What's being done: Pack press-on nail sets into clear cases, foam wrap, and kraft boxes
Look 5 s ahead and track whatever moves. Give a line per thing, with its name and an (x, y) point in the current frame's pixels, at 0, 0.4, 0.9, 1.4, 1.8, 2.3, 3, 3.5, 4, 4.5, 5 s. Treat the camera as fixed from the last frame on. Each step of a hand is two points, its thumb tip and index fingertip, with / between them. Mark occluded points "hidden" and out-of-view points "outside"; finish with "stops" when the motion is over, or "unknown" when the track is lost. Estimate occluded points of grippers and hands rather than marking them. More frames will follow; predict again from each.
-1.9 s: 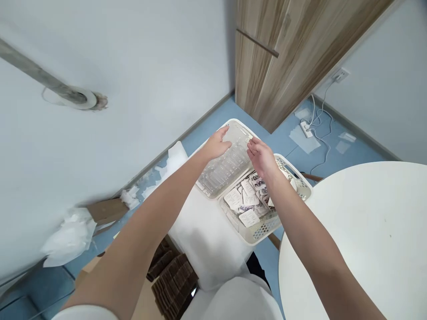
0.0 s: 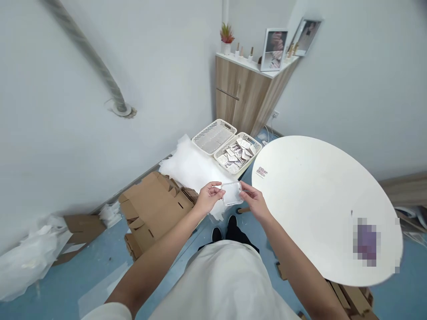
clear plastic hinged case: (231, 193) (274, 215) (333, 231) (336, 230) (333, 229) (335, 230) (337, 234) (339, 231) (334, 226) (326, 227) (312, 224)
left hand: (225, 192)/(222, 185) (270, 211)/(266, 204) (330, 231)/(318, 221) (331, 226)/(324, 222) (329, 224)/(322, 222) (329, 238)/(324, 215) (332, 245)/(328, 221) (333, 239)/(328, 218) (325, 242)/(318, 228) (319, 238)/(311, 222) (300, 231)/(302, 227)
right hand: (242, 193)/(239, 182) (289, 219)/(284, 207) (348, 236)/(340, 228) (344, 239)/(341, 241) (346, 250)/(353, 233) (338, 247)/(339, 232) (345, 252)/(344, 237) (353, 244)/(349, 234) (352, 225)/(335, 226) (346, 243)/(333, 234) (328, 235)/(316, 227)

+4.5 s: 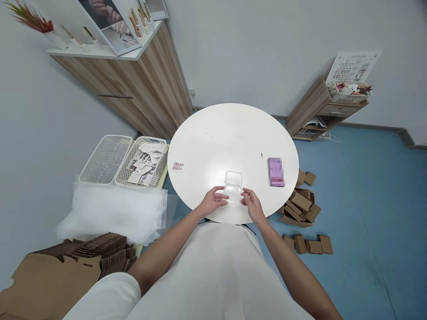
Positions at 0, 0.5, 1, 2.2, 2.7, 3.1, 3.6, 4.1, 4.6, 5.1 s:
card of pink press-on nails: (177, 166) (177, 166) (177, 166) (177, 166) (177, 167) (179, 167) (199, 181) (227, 194) stops
left hand: (227, 203)/(225, 190) (224, 201)/(226, 195) (221, 204)/(222, 193) (179, 181)/(177, 173) (175, 174)/(174, 161) (174, 174)/(177, 163) (196, 187)/(199, 173) (225, 202)/(225, 186) (228, 200)/(228, 186) (226, 198)/(227, 185)
right hand: (246, 193)/(242, 189) (240, 191)/(236, 188) (240, 195)/(236, 193) (215, 186)/(214, 184) (184, 176)/(188, 166) (185, 175)/(187, 165) (204, 183)/(207, 176) (234, 203)/(234, 186) (235, 200)/(234, 186) (235, 199)/(234, 186)

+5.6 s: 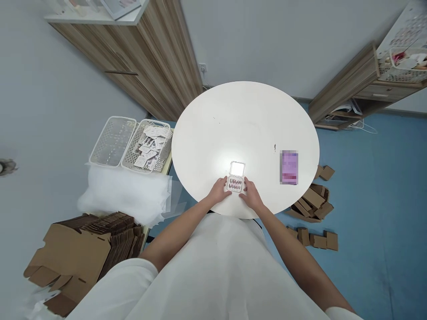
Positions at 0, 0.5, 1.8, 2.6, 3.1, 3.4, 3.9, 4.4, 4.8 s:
clear plastic hinged case: (236, 179) (237, 180) (211, 185) (218, 188) (225, 188) (230, 191) (234, 189) (219, 180) (187, 168)
card of pink press-on nails: (235, 184) (236, 185) (210, 186) (218, 188) (225, 188) (230, 191) (234, 191) (219, 181) (187, 168)
left hand: (231, 193)/(230, 178) (230, 189)/(230, 180) (201, 192)/(206, 182) (205, 190)/(211, 184) (217, 196)/(222, 193) (225, 198)/(225, 198) (225, 198)/(223, 187) (212, 187)/(211, 178) (183, 177)/(182, 167)
right hand: (241, 194)/(244, 177) (242, 193)/(243, 180) (220, 180)/(221, 176) (226, 193)/(230, 186) (230, 197)/(233, 190) (234, 198)/(237, 191) (239, 196)/(243, 188) (225, 191)/(229, 177) (191, 175)/(195, 166)

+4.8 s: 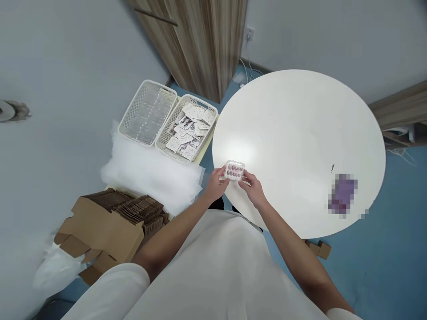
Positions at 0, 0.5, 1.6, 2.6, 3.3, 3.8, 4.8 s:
clear plastic hinged case: (234, 171) (224, 149) stops
card of pink press-on nails: (234, 171) (224, 149) stops
white foam wrap sheet: hidden hidden hidden (132, 200) (117, 188) (127, 173) (131, 173)
left hand: (228, 179)/(226, 166) (216, 160)/(217, 146) (212, 180)/(208, 167) (167, 235)/(166, 220) (160, 186)/(160, 178) (165, 183)/(162, 176) (161, 175)/(163, 175)
right hand: (239, 182)/(242, 169) (225, 158)/(229, 151) (238, 183)/(242, 171) (198, 210)/(200, 195) (166, 184)/(163, 179) (162, 174)/(166, 163) (167, 180)/(160, 178)

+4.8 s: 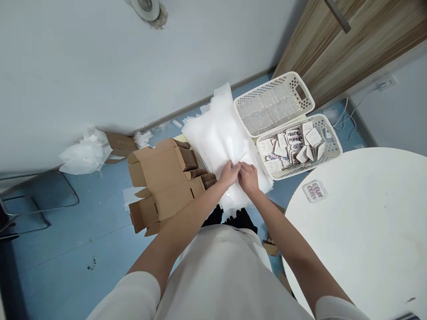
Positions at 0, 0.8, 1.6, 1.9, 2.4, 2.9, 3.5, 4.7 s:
clear plastic hinged case: (315, 190) (315, 190) (315, 190) (315, 190) (315, 190) (315, 190) (315, 190) (328, 218)
card of pink press-on nails: (315, 190) (315, 190) (315, 190) (315, 190) (315, 190) (315, 190) (315, 190) (328, 218)
white foam wrap sheet: (228, 151) (234, 167) (296, 208) (326, 244) (321, 253) (319, 242) (320, 239) (304, 235)
right hand: (239, 173)/(233, 166) (250, 161)/(250, 154) (346, 254)/(337, 235) (371, 303)/(368, 286) (354, 293)/(361, 284) (328, 279)/(343, 272) (333, 275)/(351, 272) (328, 242)/(335, 226)

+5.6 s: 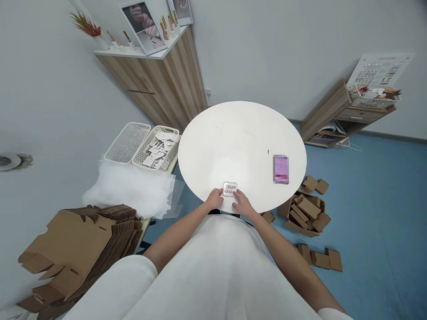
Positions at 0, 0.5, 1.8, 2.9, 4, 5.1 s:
left hand: (221, 199)/(225, 193) (223, 201)/(229, 188) (222, 198)/(226, 194) (226, 188)/(230, 178) (219, 199)/(226, 190) (215, 176)/(211, 177)
right hand: (235, 204)/(232, 191) (237, 200)/(247, 190) (228, 204)/(227, 194) (236, 182)/(233, 181) (228, 201)/(228, 190) (240, 179)/(238, 178)

